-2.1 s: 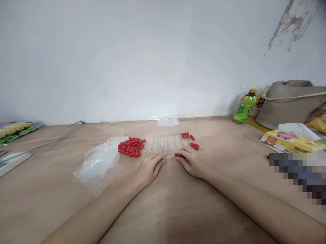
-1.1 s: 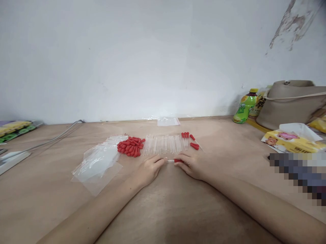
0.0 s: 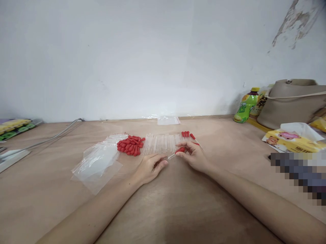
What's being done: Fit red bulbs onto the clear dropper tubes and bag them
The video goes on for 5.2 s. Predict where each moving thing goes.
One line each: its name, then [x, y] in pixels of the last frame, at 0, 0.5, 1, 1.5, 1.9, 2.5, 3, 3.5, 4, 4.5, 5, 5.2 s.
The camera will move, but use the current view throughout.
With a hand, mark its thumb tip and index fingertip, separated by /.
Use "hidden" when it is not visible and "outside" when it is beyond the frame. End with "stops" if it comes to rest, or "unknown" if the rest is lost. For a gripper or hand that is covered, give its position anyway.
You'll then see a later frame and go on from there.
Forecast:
red rubber bulb: [180, 150] [201, 128] [195, 136] stops
clear dropper tube: [171, 156] [204, 139] [200, 142] stops
red rubber bulb: [196, 144] [196, 144] [196, 144] [195, 144] [186, 136] [174, 155] [181, 147] [176, 153] [177, 157] stops
clear dropper tube: hidden hidden hidden hidden hidden hidden [168, 143] [168, 154] [169, 157] stops
left hand: [166, 161]/[169, 157] [166, 161]/[170, 160] [166, 161]/[169, 162] [166, 161]/[168, 163] [160, 152]/[161, 153] [167, 140]/[163, 139] [162, 146]/[164, 147] [159, 158]/[166, 155] [159, 160]/[168, 157] [159, 159]/[167, 156] [162, 159]/[163, 159] [163, 160]/[164, 160]
right hand: [177, 153]/[177, 146] [197, 129]/[199, 130] [196, 134]/[200, 133] [192, 144]/[198, 146] [184, 140]/[186, 144] [174, 157]/[172, 156] [181, 149]/[177, 149] [178, 155]/[173, 154] [177, 157]/[173, 158] [176, 158]/[173, 157] [176, 158]/[175, 158] [176, 160]/[175, 160]

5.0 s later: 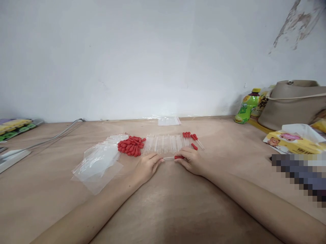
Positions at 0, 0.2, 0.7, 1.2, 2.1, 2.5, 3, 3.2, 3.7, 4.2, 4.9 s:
red rubber bulb: [178, 157] [178, 159] [178, 160] [182, 148] [196, 134] stops
clear dropper tube: [169, 158] [169, 159] [168, 161] [172, 154] [200, 142] [202, 143] [202, 143] stops
red rubber bulb: [195, 146] [195, 146] [195, 146] [195, 146] [195, 146] [195, 146] [195, 142] [180, 148] [176, 162] [178, 157] [177, 157]
clear dropper tube: hidden hidden hidden hidden hidden hidden hidden hidden hidden [168, 141] [169, 157]
left hand: [163, 160]/[164, 160] [163, 161]/[165, 161] [164, 161]/[165, 162] [165, 162]/[167, 158] [165, 161]/[167, 163] [165, 161]/[167, 163] [164, 158]/[165, 157] [164, 148]/[163, 149] [173, 142]/[166, 141] [168, 141]/[167, 142] [162, 160]/[167, 157]
right hand: [177, 159]/[176, 159] [176, 161]/[175, 161] [175, 162]/[174, 162] [177, 150]/[177, 143] [194, 137]/[197, 135] [194, 134]/[198, 133] [194, 144]/[198, 148] [183, 150]/[187, 153] [178, 164]/[180, 164] [179, 159]/[181, 160] [179, 160]/[172, 156]

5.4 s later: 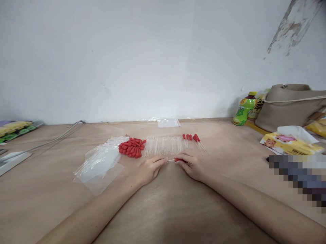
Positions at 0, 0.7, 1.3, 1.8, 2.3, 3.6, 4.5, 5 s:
red rubber bulb: [178, 160] [177, 159] [178, 161] [177, 162] [188, 136] hidden hidden hidden
clear dropper tube: [170, 161] [170, 160] [169, 162] [169, 163] [182, 149] hidden hidden hidden
left hand: [162, 164]/[169, 161] [160, 162]/[168, 158] [165, 164]/[167, 163] [166, 164]/[168, 164] [168, 166]/[171, 161] [168, 166]/[170, 165] [145, 149]/[142, 147] [143, 146]/[140, 145]
right hand: [178, 161]/[173, 160] [178, 162]/[173, 160] [177, 164]/[174, 163] [176, 164]/[172, 162] [186, 137]/[186, 131] [191, 145]/[193, 146] [186, 163]/[185, 165] [174, 164]/[177, 162]

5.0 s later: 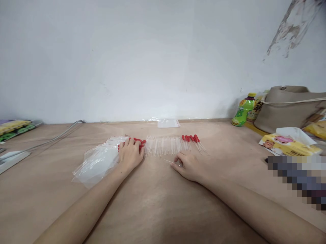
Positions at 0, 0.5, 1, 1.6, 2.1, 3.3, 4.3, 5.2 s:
red rubber bulb: hidden hidden [141, 134] [158, 157] [160, 158] [162, 167] stops
left hand: [143, 146]/[140, 146] [143, 142]/[145, 142] [144, 136]/[143, 135] [160, 160]/[158, 160] [162, 161]/[161, 156] [165, 168]/[167, 169] [164, 167]/[166, 167] [164, 168]/[166, 163]
right hand: [173, 164]/[176, 163] [175, 162]/[176, 163] [175, 162]/[176, 164] [177, 158]/[173, 156] [174, 162]/[170, 159] [176, 165]/[172, 165] [175, 165]/[174, 168] [172, 166]/[175, 170]

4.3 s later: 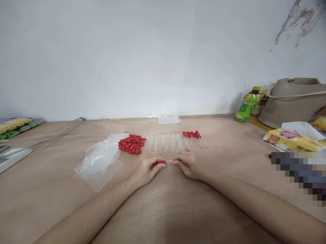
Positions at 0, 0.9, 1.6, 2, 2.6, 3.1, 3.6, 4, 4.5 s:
clear dropper tube: [171, 161] [171, 162] [201, 139] hidden hidden hidden hidden hidden hidden
red rubber bulb: [161, 162] [162, 162] [196, 132] hidden hidden hidden hidden hidden hidden
clear dropper tube: hidden hidden hidden hidden [188, 141] [183, 127] [170, 158] [169, 159] [171, 156]
red rubber bulb: hidden hidden hidden hidden hidden hidden [145, 136] [148, 131] [156, 155]
left hand: [164, 164]/[166, 163] [165, 164]/[166, 160] [163, 163]/[165, 159] [163, 163]/[165, 161] [163, 163]/[165, 162] [159, 157]/[158, 158] [142, 137]/[144, 140] [148, 135]/[149, 135] [160, 157]/[159, 153]
right hand: [176, 161]/[174, 164] [173, 162]/[175, 166] [197, 135]/[202, 141] [193, 140]/[194, 142] [191, 142]/[191, 143] [187, 136]/[188, 140] [180, 158]/[175, 158] [174, 161]/[173, 159] [176, 156]/[175, 157]

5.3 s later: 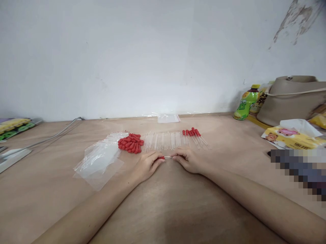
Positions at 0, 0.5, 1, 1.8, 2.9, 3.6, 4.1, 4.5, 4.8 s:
red rubber bulb: [161, 158] [161, 160] [161, 159] [162, 161] [196, 131] hidden hidden hidden hidden
clear dropper tube: hidden hidden hidden hidden hidden hidden hidden [183, 124] [177, 154]
left hand: [163, 160]/[164, 160] [165, 162]/[165, 161] [165, 161]/[166, 161] [166, 163]/[168, 163] [165, 160]/[166, 158] [165, 160]/[166, 160] [164, 160]/[166, 160] [163, 160]/[165, 161] [158, 153]/[155, 157]
right hand: [174, 157]/[169, 159] [175, 158]/[171, 158] [176, 158]/[173, 160] [173, 159]/[176, 167] [193, 136]/[197, 140] [190, 138]/[191, 140] unknown

